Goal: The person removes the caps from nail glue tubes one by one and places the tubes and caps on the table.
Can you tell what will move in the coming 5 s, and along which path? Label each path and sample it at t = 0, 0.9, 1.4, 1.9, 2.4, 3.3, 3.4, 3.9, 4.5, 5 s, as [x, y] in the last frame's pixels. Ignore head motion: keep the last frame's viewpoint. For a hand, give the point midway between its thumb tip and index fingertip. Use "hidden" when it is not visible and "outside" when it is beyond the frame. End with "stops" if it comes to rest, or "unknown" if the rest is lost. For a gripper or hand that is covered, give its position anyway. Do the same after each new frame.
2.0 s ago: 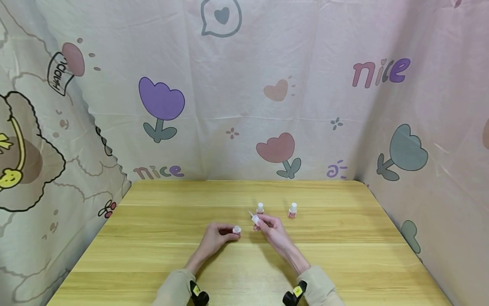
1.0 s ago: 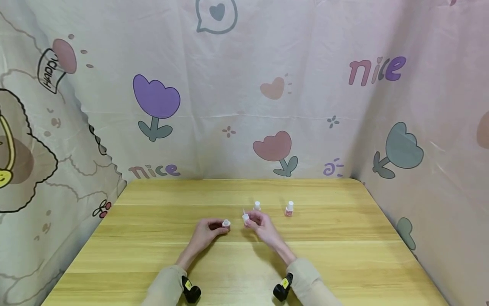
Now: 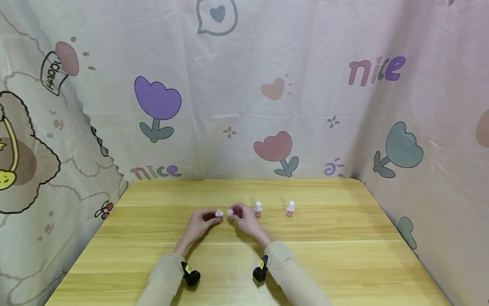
left hand: [216, 219] [215, 214] [215, 215] [212, 215] [208, 216] [213, 223] [216, 223] [228, 222] [245, 217] [251, 213]
right hand: [224, 214] [223, 215] [223, 215] [224, 215] [228, 217] [249, 225] [251, 225] [264, 225] [270, 224] [272, 224]

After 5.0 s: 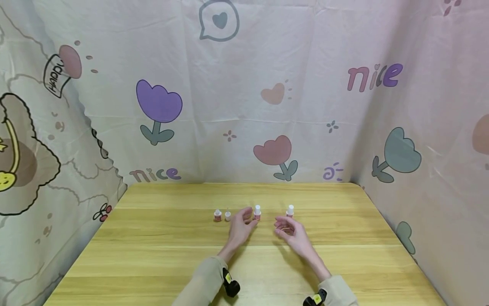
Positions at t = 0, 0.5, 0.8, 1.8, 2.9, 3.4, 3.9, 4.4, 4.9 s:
pink nail glue bottle with white cap: [258, 212] [258, 212] [258, 214] [256, 217] [251, 230] [251, 232] stops
left hand: [250, 216] [252, 217] [253, 217] [254, 223] [249, 239] stops
right hand: [271, 228] [272, 227] [273, 228] [271, 229] [264, 232] [257, 232] [250, 233] stops

